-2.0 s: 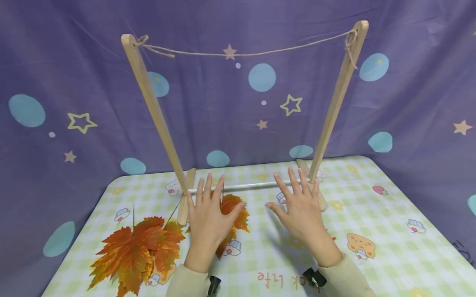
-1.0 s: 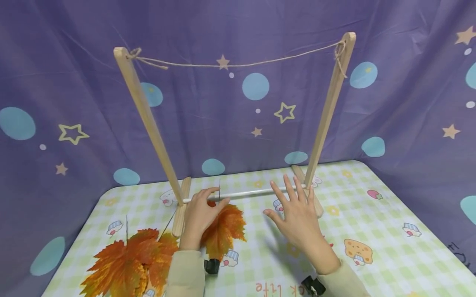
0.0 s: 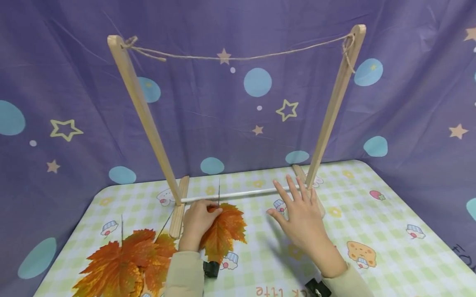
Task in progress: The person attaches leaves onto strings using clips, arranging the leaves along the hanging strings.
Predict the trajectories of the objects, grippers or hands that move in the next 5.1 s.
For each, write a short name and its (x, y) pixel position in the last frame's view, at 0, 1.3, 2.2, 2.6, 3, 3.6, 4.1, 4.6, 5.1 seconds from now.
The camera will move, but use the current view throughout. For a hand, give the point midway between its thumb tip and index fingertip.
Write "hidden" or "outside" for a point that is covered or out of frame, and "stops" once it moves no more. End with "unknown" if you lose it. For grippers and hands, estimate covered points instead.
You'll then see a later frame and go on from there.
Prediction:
orange maple leaf: (222, 229) (223, 224) (223, 222) (222, 218) (220, 219) (221, 219) (223, 216) (226, 214) (217, 201)
red clothespin: hidden (323, 250) (323, 250) (323, 250) (322, 249) (323, 248) (319, 245) (319, 240) (304, 232)
left hand: (216, 207) (216, 196) (217, 190) (214, 188) (213, 189) (215, 189) (214, 184) (213, 186) (205, 172)
right hand: (265, 195) (282, 189) (312, 221) (315, 230) (320, 241) (319, 243) (319, 242) (317, 236) (303, 223)

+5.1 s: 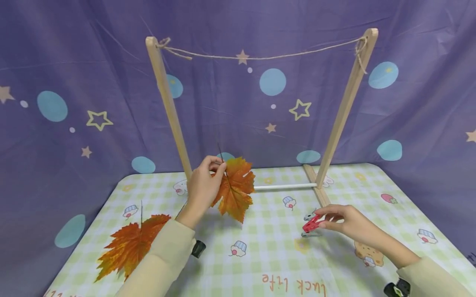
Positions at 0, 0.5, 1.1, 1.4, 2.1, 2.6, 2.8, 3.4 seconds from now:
orange maple leaf: (231, 187) (220, 173) (216, 156) (215, 153) (213, 148) (209, 145) (210, 142) (210, 138)
red clothespin: (312, 224) (299, 210) (277, 183) (262, 170) (242, 133) (228, 109) (222, 101) (217, 77)
left hand: (220, 163) (208, 147) (202, 133) (201, 128) (201, 119) (198, 114) (200, 112) (196, 108)
right hand: (311, 217) (297, 205) (277, 179) (262, 164) (241, 128) (227, 103) (222, 96) (213, 68)

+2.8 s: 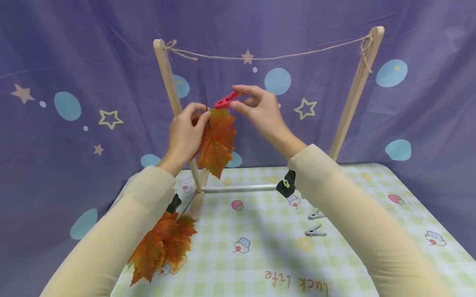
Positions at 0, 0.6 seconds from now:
red clothespin: (226, 101) (221, 77)
right hand: (226, 96) (217, 69)

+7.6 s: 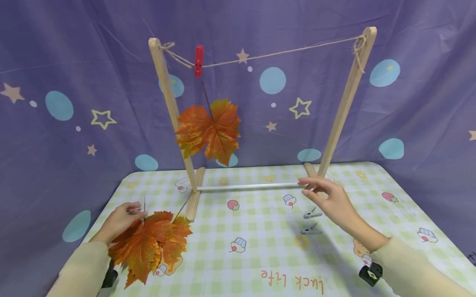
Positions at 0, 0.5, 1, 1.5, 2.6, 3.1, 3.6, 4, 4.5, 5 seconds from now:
orange maple leaf: (141, 244) (143, 242) (144, 242) (141, 241) (167, 212) (189, 214) (217, 205) (230, 193) (244, 175) (250, 152)
left hand: (138, 209) (135, 211) (132, 211) (129, 202) (150, 179) (183, 183) (214, 167) (231, 150) (248, 137) (255, 113)
right hand: (295, 186) (298, 198) (306, 213) (309, 222) (310, 228) stops

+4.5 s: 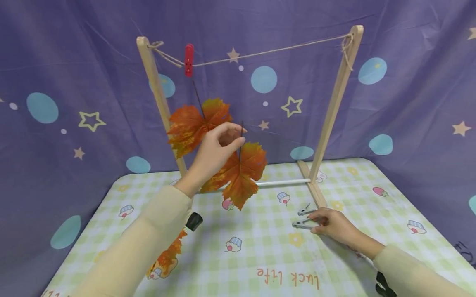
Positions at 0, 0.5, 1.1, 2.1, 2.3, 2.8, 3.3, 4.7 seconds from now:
orange maple leaf: (237, 172) (242, 150) (244, 144) (246, 139) (245, 139) (244, 134) (243, 132) (238, 132)
grey clothespin: (302, 224) (303, 225) (304, 220) (298, 157) (295, 142) (290, 110) (281, 87) (247, 51)
left hand: (240, 136) (247, 112) (245, 104) (247, 99) (246, 98) (244, 95) (240, 91) (236, 87)
right hand: (304, 224) (302, 225) (302, 216) (294, 150) (293, 136) (290, 104) (282, 80) (249, 38)

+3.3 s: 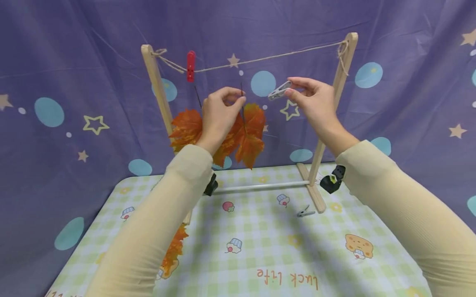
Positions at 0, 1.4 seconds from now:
grey clothespin: (279, 92) (247, 58)
right hand: (280, 84) (248, 45)

